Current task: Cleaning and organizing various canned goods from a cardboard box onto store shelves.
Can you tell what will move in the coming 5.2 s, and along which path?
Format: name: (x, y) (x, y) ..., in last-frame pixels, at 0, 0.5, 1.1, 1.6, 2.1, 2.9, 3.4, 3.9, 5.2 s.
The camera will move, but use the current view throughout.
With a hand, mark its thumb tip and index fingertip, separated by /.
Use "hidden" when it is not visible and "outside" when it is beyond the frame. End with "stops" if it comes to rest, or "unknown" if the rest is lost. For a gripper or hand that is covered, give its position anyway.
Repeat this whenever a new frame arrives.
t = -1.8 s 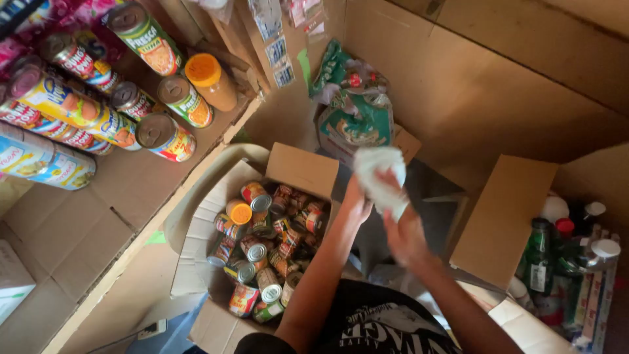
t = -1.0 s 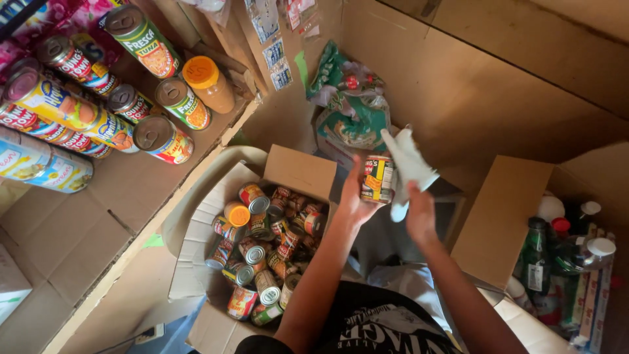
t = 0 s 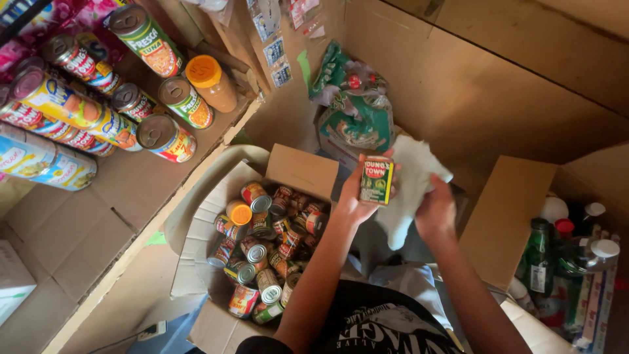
white cleaning cloth: (411, 185) (379, 192) (406, 177) (382, 192) (406, 195) (383, 189) (381, 180) (392, 191) (388, 196)
green Young's Town sardine can: (376, 180) (360, 176) (362, 174) (365, 181) (364, 168) (374, 180) stops
left hand: (359, 155)/(390, 151) (351, 151)/(374, 158) (342, 158)/(356, 155) (349, 167)/(357, 165) (372, 161)/(363, 150) (389, 191)/(378, 165) (380, 180)/(374, 161) (382, 189)/(377, 163) (388, 189)/(378, 165)
right hand: (434, 176)/(420, 168) (385, 215)/(381, 186) (432, 183)/(421, 169) (392, 211)/(392, 192) (422, 197)/(417, 186) (398, 201)/(381, 175) (390, 209)/(372, 186) (404, 205)/(388, 184) (401, 214)/(383, 189)

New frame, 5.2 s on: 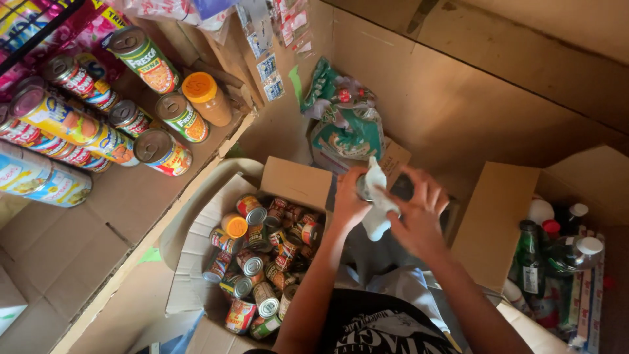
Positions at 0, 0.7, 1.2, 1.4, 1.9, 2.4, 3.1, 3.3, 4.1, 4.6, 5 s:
white cleaning cloth: (377, 200) (372, 188) (378, 186) (364, 183) (372, 187) (359, 187) (352, 191) (350, 190) (335, 210) (278, 259) (240, 291)
green Young's Town sardine can: (365, 187) (360, 184) (357, 182) (356, 182) (352, 181) (350, 183) (346, 185) (342, 183) (284, 205) (245, 220) (247, 213)
left hand: (378, 195)/(367, 172) (373, 188)/(369, 175) (370, 194)/(364, 172) (373, 196)/(365, 171) (363, 193)/(353, 166) (366, 192)/(361, 171) (361, 193)/(354, 168) (357, 191)/(344, 165) (316, 174)/(338, 173) (211, 223)/(233, 210) (254, 225)/(223, 203)
right hand: (390, 216)/(372, 193) (382, 216)/(363, 194) (389, 208)/(368, 188) (377, 206)/(359, 185) (380, 211)/(361, 190) (372, 209)/(356, 185) (368, 206)/(352, 180) (364, 215)/(344, 188) (335, 227)/(326, 197) (293, 238)/(291, 212) (258, 240)/(244, 216)

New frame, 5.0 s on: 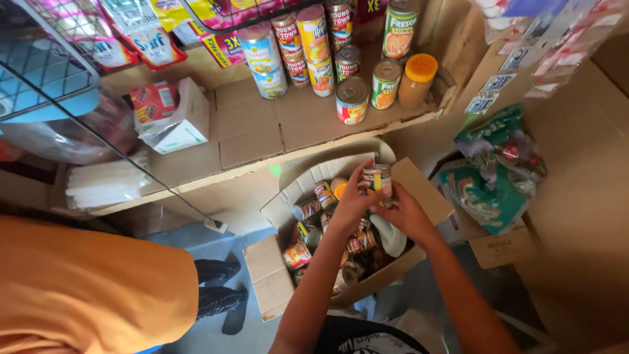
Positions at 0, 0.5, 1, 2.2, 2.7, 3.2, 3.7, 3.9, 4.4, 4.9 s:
white cleaning cloth: (389, 234) (389, 234) (389, 234) (389, 234) (389, 234) (389, 234) (399, 216) (417, 218) (409, 173) (457, 193)
green Young's Town sardine can: (376, 183) (388, 157) (390, 78) (340, 14) (345, 10) (339, 21) stops
red Young's Town sardine can: hidden hidden hidden hidden hidden hidden (380, 238) (382, 233) (398, 206) (402, 198)
left hand: (387, 193)/(373, 161) (390, 165)/(384, 127) (350, 89)/(346, 69) (351, 59)/(342, 41) (348, 65)/(339, 41) (366, 171)/(366, 158) (383, 254)/(377, 227) (378, 247)/(374, 224) (405, 219)/(391, 193) (414, 201)/(406, 192)
right hand: (374, 207)/(377, 182) (387, 179)/(384, 149) (371, 105)/(397, 48) (336, 19)/outside (348, 18)/outside (381, 164)/(374, 151) (400, 230)/(404, 213) (423, 228)/(425, 216) (400, 208)/(413, 191) (479, 197)/(461, 193)

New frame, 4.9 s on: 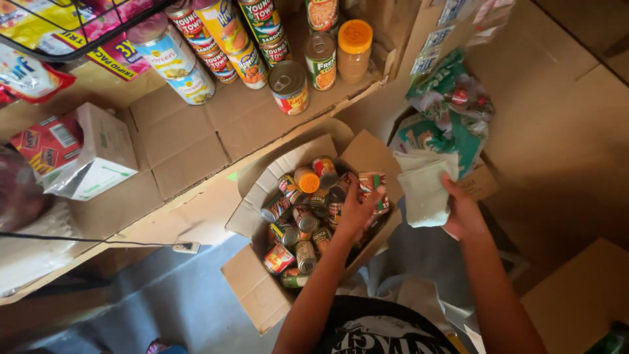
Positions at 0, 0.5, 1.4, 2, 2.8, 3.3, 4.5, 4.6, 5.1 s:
white cleaning cloth: (426, 186) (387, 194) (369, 203) (361, 221) (360, 213) (377, 191) (331, 226) (338, 215) (357, 213)
red Young's Town sardine can: (372, 192) (362, 194) hidden hidden (386, 200) (342, 208) hidden hidden (372, 229)
left hand: (384, 194)/(375, 183) (349, 181)/(354, 172) (344, 183)/(366, 176) (346, 212)/(350, 201) (334, 210)/(334, 197) (327, 209)/(330, 196) (331, 212)/(331, 204) (344, 217)/(337, 209) (342, 209)/(333, 200)
right hand: (446, 176)/(427, 172) (402, 191)/(400, 182) (365, 226)/(363, 198) (365, 245)/(357, 227) (398, 181)/(382, 184) (378, 173)/(399, 183) (348, 212)/(335, 196) (355, 208)/(342, 196) (378, 200)/(365, 200)

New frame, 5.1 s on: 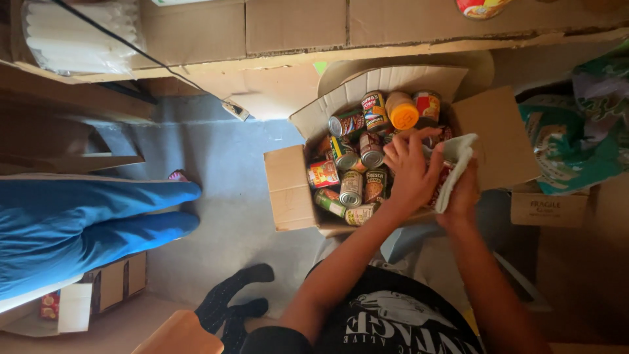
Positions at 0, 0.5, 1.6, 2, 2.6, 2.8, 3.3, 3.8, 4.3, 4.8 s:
white cleaning cloth: (455, 165) (452, 161) (450, 155) (443, 141) (479, 143) (431, 166) (431, 114) (401, 181) (412, 202) (412, 202)
red Young's Town sardine can: (442, 184) (431, 169) (433, 170) (439, 167) (431, 157) (430, 163) (429, 179) (384, 139) (406, 129) outside
left hand: (440, 150)/(433, 134) (435, 155)/(422, 137) (419, 147)/(431, 141) (447, 163)/(432, 135) (403, 124)/(426, 122) (403, 116)/(429, 114) (414, 140)/(435, 125) (355, 105)/(370, 100) (415, 91)/(394, 30) outside
right hand: (474, 158)/(453, 149) (461, 152)/(446, 143) (456, 147)/(431, 139) (443, 147)/(435, 132) (442, 144)/(465, 105) (415, 167)/(445, 123) (467, 112)/(434, 108) (414, 193)/(403, 168) (407, 111)/(423, 63) (391, 8)/outside

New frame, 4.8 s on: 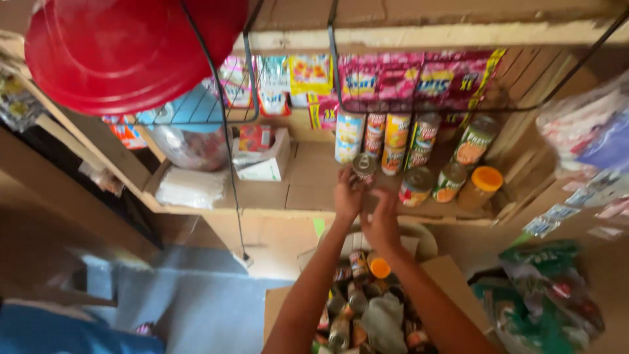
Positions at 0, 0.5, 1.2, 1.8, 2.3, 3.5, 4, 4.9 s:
white cleaning cloth: (383, 322) (383, 322) (383, 322) (406, 327) (450, 288) (397, 311) (374, 294) (368, 301)
red Young's Town sardine can: (363, 172) (369, 159) (371, 153) stops
small red-labeled can: hidden hidden hidden hidden hidden (375, 335) (366, 318) hidden
left hand: (371, 179)/(357, 161) (372, 173)/(356, 152) (380, 270)/(383, 259) (387, 335)/(387, 309) (396, 324)/(399, 315) (372, 304)/(384, 310) (364, 287)/(377, 288) (369, 295)/(379, 300)
right hand: (366, 206)/(378, 187) (356, 205)/(364, 184) (414, 270)/(405, 263) (414, 326)/(418, 319) (448, 290)/(460, 282) (386, 346)/(395, 320) (370, 312)/(376, 279) (379, 307)/(384, 285)

